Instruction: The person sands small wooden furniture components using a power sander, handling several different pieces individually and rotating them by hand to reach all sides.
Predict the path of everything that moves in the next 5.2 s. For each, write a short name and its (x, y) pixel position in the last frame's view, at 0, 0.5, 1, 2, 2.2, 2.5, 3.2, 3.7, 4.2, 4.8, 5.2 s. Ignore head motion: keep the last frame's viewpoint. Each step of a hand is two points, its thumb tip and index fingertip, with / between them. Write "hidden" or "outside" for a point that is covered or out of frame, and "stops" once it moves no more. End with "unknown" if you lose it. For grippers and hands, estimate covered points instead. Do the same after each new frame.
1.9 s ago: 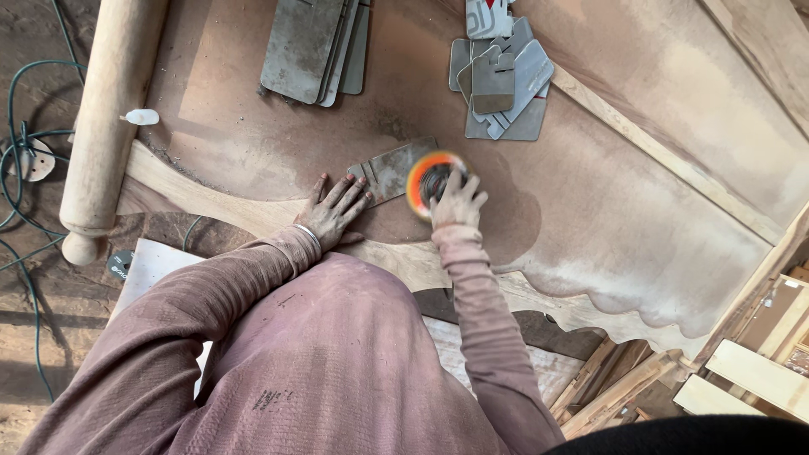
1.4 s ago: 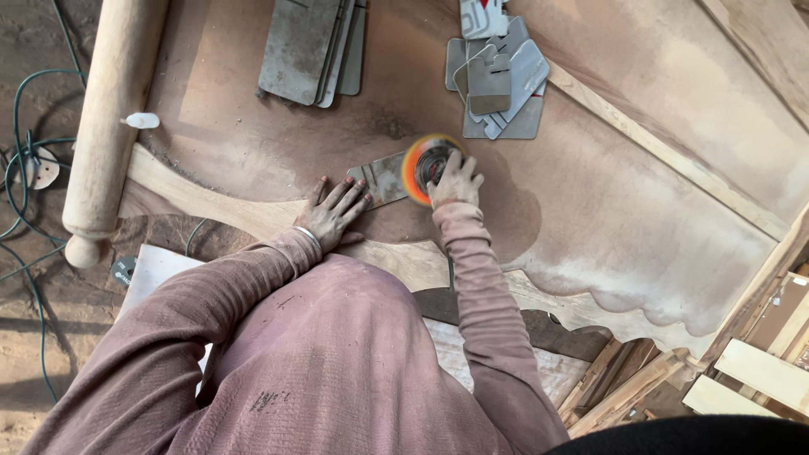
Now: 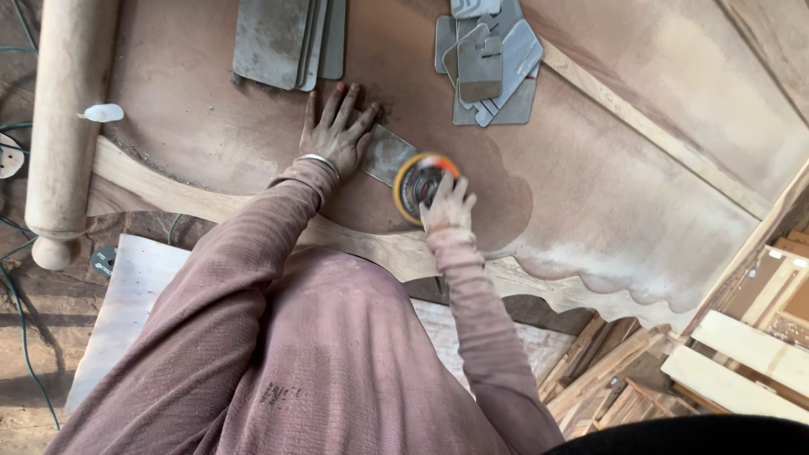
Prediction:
orange and black power sander: (427, 188) (430, 187) (406, 154) (392, 166) (392, 174) (416, 196) (426, 156) (423, 156) (413, 195) (435, 169) (409, 203)
grey slotted rectangular plate: (383, 153) (382, 153) (367, 151) (371, 137) (377, 133) (382, 141) (379, 144) (379, 135) (388, 133) (387, 135) (389, 119)
left hand: (368, 135)/(374, 103) (369, 135)/(376, 104) (367, 128)/(366, 96) (364, 124)/(360, 88) (369, 126)/(361, 88) (375, 137)/(369, 92) (369, 131)/(366, 96) (366, 126)/(363, 92) stops
right hand: (420, 207)/(447, 173) (429, 204)/(456, 169) (408, 174)/(423, 135) (396, 187)/(404, 150) (395, 195)/(406, 158) (412, 215)/(436, 181) (423, 172)/(450, 135) (424, 173)/(446, 136) (412, 212)/(437, 179) (432, 185)/(462, 152) (410, 220)/(436, 188)

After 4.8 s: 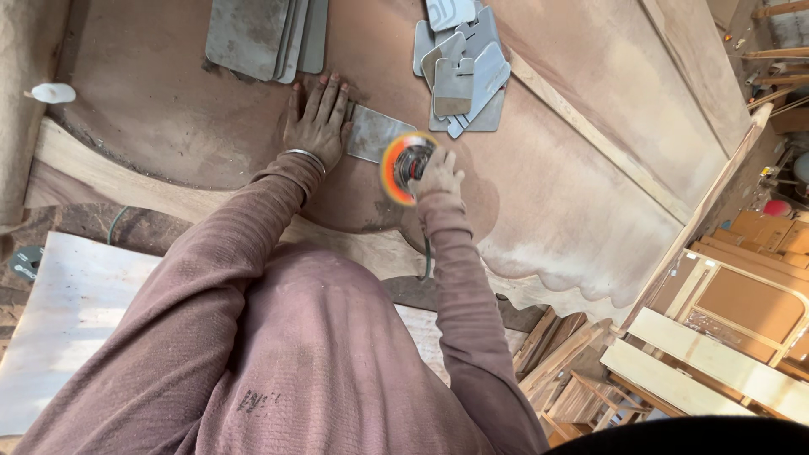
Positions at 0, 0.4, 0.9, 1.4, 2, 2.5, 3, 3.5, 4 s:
orange and black power sander: (413, 167) (388, 201) (415, 219) (423, 221) (417, 213) (406, 161) (458, 172) hidden hidden
grey slotted rectangular plate: (367, 133) (369, 117) (364, 117) (385, 121) (339, 159) (352, 153) hidden hidden hidden
left hand: (349, 124)/(343, 85) (344, 122)/(341, 83) (346, 197)/(345, 175) (368, 169)/(383, 119) (343, 179)/(345, 137) (339, 177)/(334, 134) unknown
right hand: (411, 183)/(440, 149) (390, 218)/(415, 186) (408, 234)/(445, 209) (415, 236)/(451, 213) (412, 228)/(449, 206) (397, 177)/(424, 140) (345, 76)/(361, 21) outside outside

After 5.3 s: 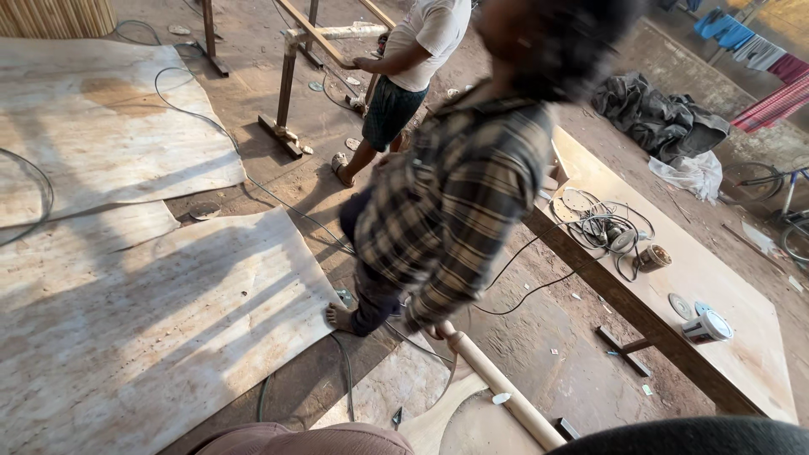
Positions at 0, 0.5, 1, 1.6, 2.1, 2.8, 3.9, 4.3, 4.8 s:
orange and black power sander: hidden (448, 352) (398, 386) (325, 404) (307, 421) (321, 433) (325, 426) (307, 427) (280, 448)
grey slotted rectangular plate: hidden (418, 305) (356, 309) (307, 358) (312, 364) (308, 372) (306, 366) (306, 366) (300, 367)
left hand: (347, 145)/(305, 104) (365, 193)/(338, 164) (353, 256)/(341, 225) (330, 310)/(332, 276) (330, 311)/(335, 278) (326, 318)/(336, 286) (327, 316)/(338, 287) stops
right hand: (433, 264)/(474, 259) (434, 331)/(472, 340) (386, 393)/(432, 400) (284, 423)/(330, 396) (260, 450)/(307, 413) outside/(315, 419) (285, 445)/(318, 412) (265, 452)/(303, 414) outside/(282, 438)

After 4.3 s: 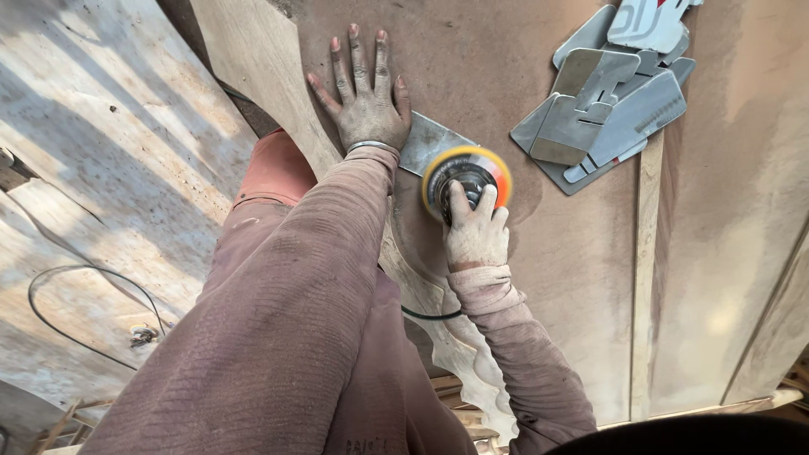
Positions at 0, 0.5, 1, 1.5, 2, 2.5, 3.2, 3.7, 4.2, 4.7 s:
orange and black power sander: (466, 186) (460, 209) (469, 194) (469, 194) (456, 216) (461, 188) (476, 147) (451, 214) (465, 230) (481, 241)
right hand: (451, 224)/(454, 183) (447, 246)/(455, 206) (456, 231)/(467, 188) (456, 231)/(468, 189) (444, 248)/(469, 214) (446, 217)/(484, 191) (455, 175)/(502, 144) (435, 236)/(473, 214) (449, 250)/(498, 244) (466, 250)/(510, 258)

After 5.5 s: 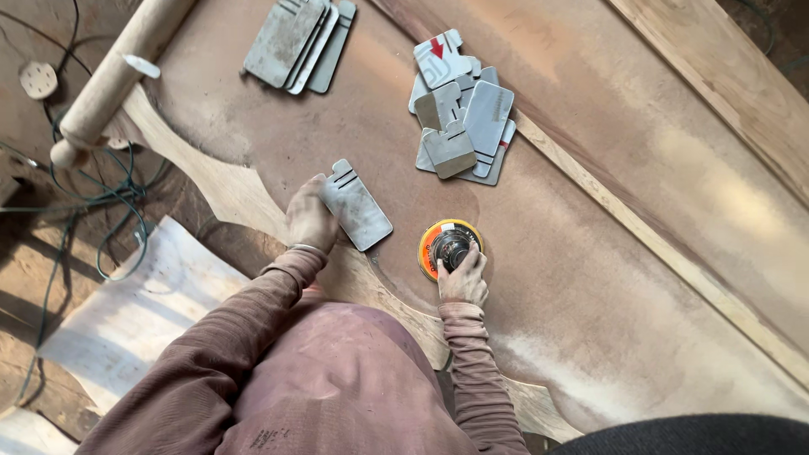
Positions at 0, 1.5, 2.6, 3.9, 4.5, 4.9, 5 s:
orange and black power sander: (451, 250) (461, 286) (408, 250) (381, 199) (377, 197) (443, 236) (453, 247)
grey slotted rectangular plate: (355, 206) (354, 205) (368, 219) (358, 224) (354, 227) (374, 225) (363, 212)
left hand: (341, 214)/(316, 186) (345, 207)/(369, 184) (362, 241)/(350, 187) (357, 274)/(353, 232) (349, 280)/(355, 239) (341, 266)/(351, 236) (343, 246)/(348, 228)
right hand: (440, 263)/(476, 244) (451, 294)/(487, 285) (402, 270)/(424, 238) (381, 219)/(385, 181) (382, 214)/(382, 181) (438, 253)/(461, 221) (446, 264)/(474, 234)

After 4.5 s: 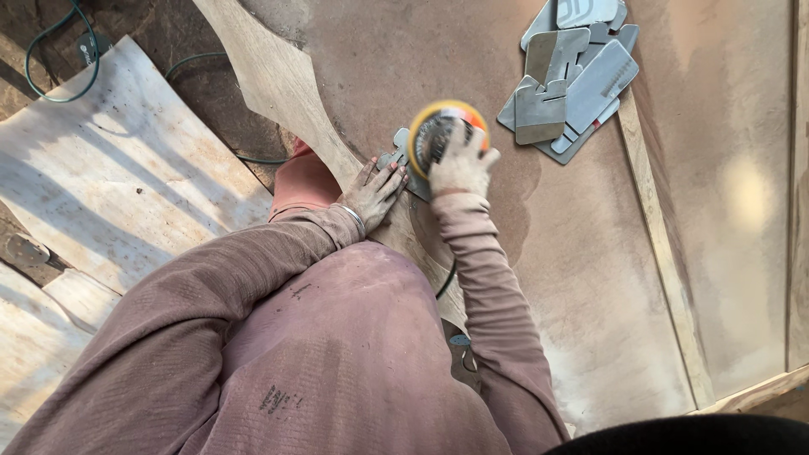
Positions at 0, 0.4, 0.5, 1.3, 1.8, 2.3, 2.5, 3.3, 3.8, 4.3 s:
orange and black power sander: (447, 140) (498, 201) (505, 215) (471, 183) (469, 122) (454, 169) (451, 187) (456, 217) (472, 162) (451, 205)
grey slotted rectangular plate: (407, 162) (427, 165) (420, 147) (447, 126) (438, 129) (445, 123) (450, 121) (454, 125) (443, 132) (446, 136)
left hand: (386, 216)/(405, 177) (380, 199)/(399, 170) (388, 179)/(399, 161) (416, 166)/(430, 119) (414, 178)/(422, 130) (412, 171)/(421, 127) (407, 149)/(425, 121) (437, 161)/(469, 115) (412, 176)/(445, 99) (425, 155)/(444, 102)
right hand: (446, 160)/(459, 122) (487, 217)/(524, 192) (491, 230)/(533, 209) (458, 202)/(502, 178) (458, 140)/(499, 103) (445, 188)/(484, 158) (439, 208)/(473, 173) (442, 235)/(487, 214) (456, 186)/(497, 160) (437, 223)/(474, 196)

